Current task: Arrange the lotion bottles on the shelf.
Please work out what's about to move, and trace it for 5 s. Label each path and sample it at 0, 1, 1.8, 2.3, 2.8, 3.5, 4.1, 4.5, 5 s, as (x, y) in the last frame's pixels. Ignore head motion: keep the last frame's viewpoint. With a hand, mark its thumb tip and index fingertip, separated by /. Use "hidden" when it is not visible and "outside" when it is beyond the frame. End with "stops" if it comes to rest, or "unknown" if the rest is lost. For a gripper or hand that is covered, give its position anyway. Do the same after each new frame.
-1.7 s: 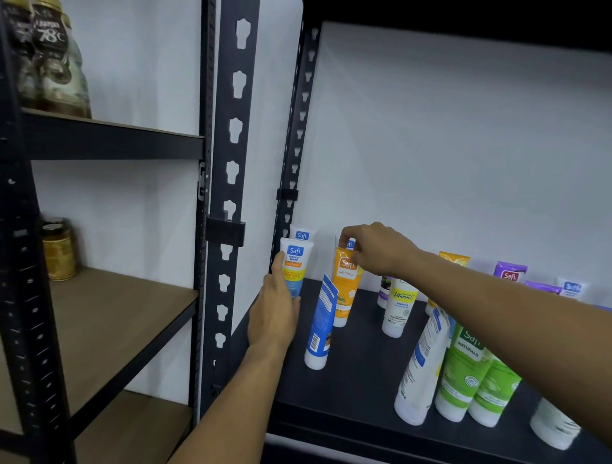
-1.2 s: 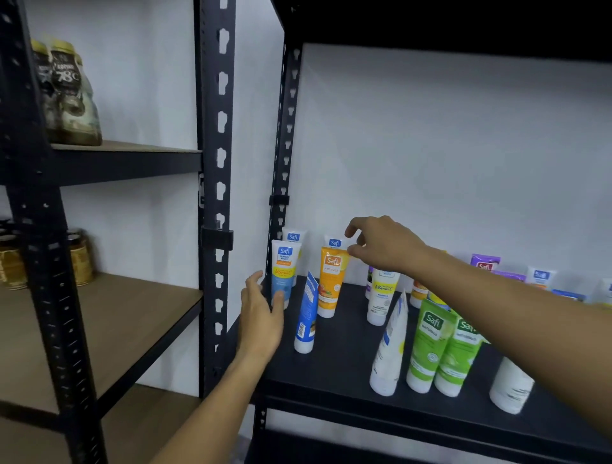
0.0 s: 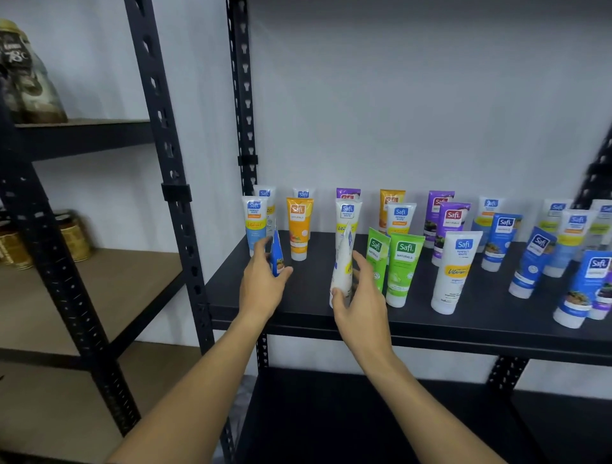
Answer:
blue Safi tube: (276, 256) (274, 250) (243, 244) (245, 243) (246, 243) (244, 242) (244, 241) (244, 242) (245, 247)
white Safi tube with yellow band: (342, 267) (336, 264) (316, 248) (292, 243) stops
left hand: (290, 265)/(269, 236) (283, 270)/(255, 241) (251, 268)/(230, 237) (250, 269)/(228, 239) (251, 268)/(228, 238) (252, 267)/(228, 238) (251, 267)/(229, 239) (251, 267)/(228, 238) (258, 274)/(233, 253)
right hand: (337, 290)/(356, 251) (327, 295)/(351, 262) (305, 280)/(328, 248) (280, 272)/(300, 246) (283, 273)/(302, 250) (284, 272)/(305, 251) (288, 272)/(306, 246) (288, 271)/(304, 248) (294, 292)/(311, 280)

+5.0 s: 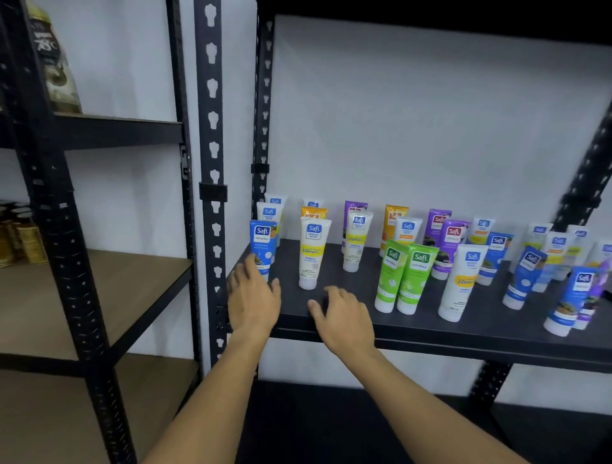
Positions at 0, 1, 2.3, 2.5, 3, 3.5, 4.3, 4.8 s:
green Safi tube: (390, 276) (391, 274) (366, 259) stops
green Safi tube: (415, 278) (417, 275) (414, 273) (415, 273) (415, 273) (416, 272) (417, 266) (415, 265)
left hand: (276, 279)/(252, 256) (393, 304)/(376, 265) (370, 283)/(357, 250) (370, 283)/(356, 250) (368, 284)/(354, 247) (373, 285)/(348, 247) (377, 302)/(347, 282) (376, 303)/(348, 283)
right hand: (313, 297)/(326, 287) (413, 298)/(438, 272) (407, 298)/(433, 270) (405, 298)/(432, 270) (405, 300)/(432, 270) (409, 298)/(435, 268) (412, 291)/(433, 263) (410, 290)/(432, 262)

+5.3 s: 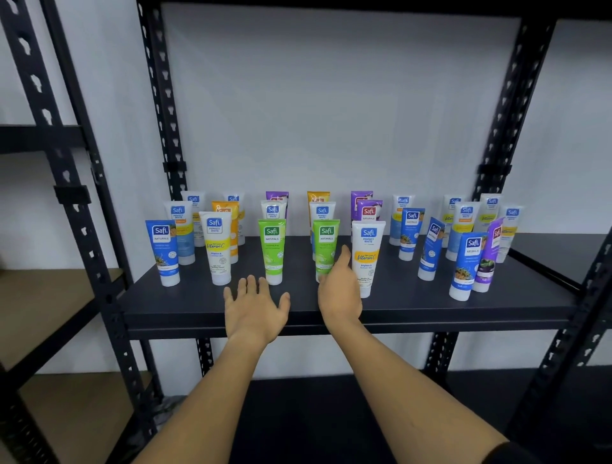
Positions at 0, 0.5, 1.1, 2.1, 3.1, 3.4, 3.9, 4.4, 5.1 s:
blue Safi tube: (467, 266) (467, 266) (467, 266) (467, 266) (471, 257) (487, 247) (491, 248) stops
purple Safi tube: (489, 255) (489, 255) (489, 255) (491, 252) (489, 248) (523, 237) (539, 242) stops
left hand: (283, 290)/(261, 274) (308, 294)/(288, 287) (385, 286)/(355, 250) (405, 296)/(382, 266) (479, 280)/(457, 250) (493, 268)/(476, 237) (496, 269)/(480, 238) (496, 270)/(483, 234) (493, 270)/(483, 233)
right hand: (324, 278)/(346, 248) (350, 289)/(346, 284) (448, 282)/(457, 267) (476, 284)/(490, 276) (479, 270)/(502, 252) (514, 258)/(539, 245) (527, 264)/(555, 250) stops

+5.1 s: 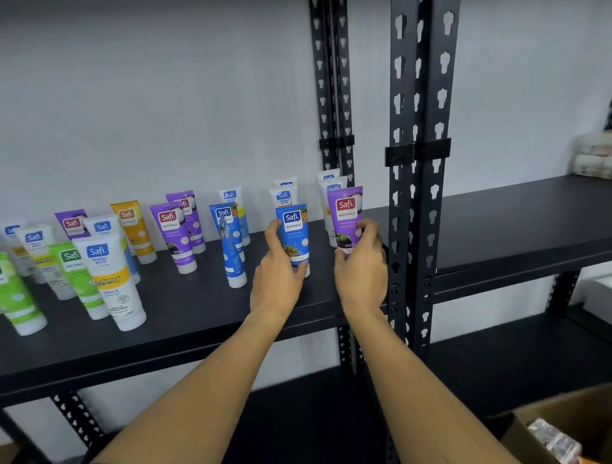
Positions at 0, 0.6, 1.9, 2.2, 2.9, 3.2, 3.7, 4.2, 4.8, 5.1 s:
white Safi tube with orange band: (113, 282) (113, 282) (113, 282) (111, 280) (132, 274) (158, 256) (172, 254) stops
blue Safi tube: (231, 254) (231, 254) (231, 254) (231, 249) (239, 245) (245, 245) (244, 245) (244, 243) (231, 247) (229, 246)
left hand: (304, 261)/(277, 221) (303, 263)/(275, 223) (123, 305)/(125, 291) (112, 314)/(73, 292) (133, 306)/(89, 277) (162, 286)/(121, 256) (174, 286)/(138, 255) stops
right hand: (340, 249)/(361, 225) (338, 252)/(363, 227) (209, 270)/(239, 242) (207, 279)/(239, 244) (223, 278)/(241, 238) (230, 275)/(246, 240) (222, 274)/(246, 240) (226, 275)/(243, 242) (219, 278)/(232, 247) (218, 276)/(233, 247)

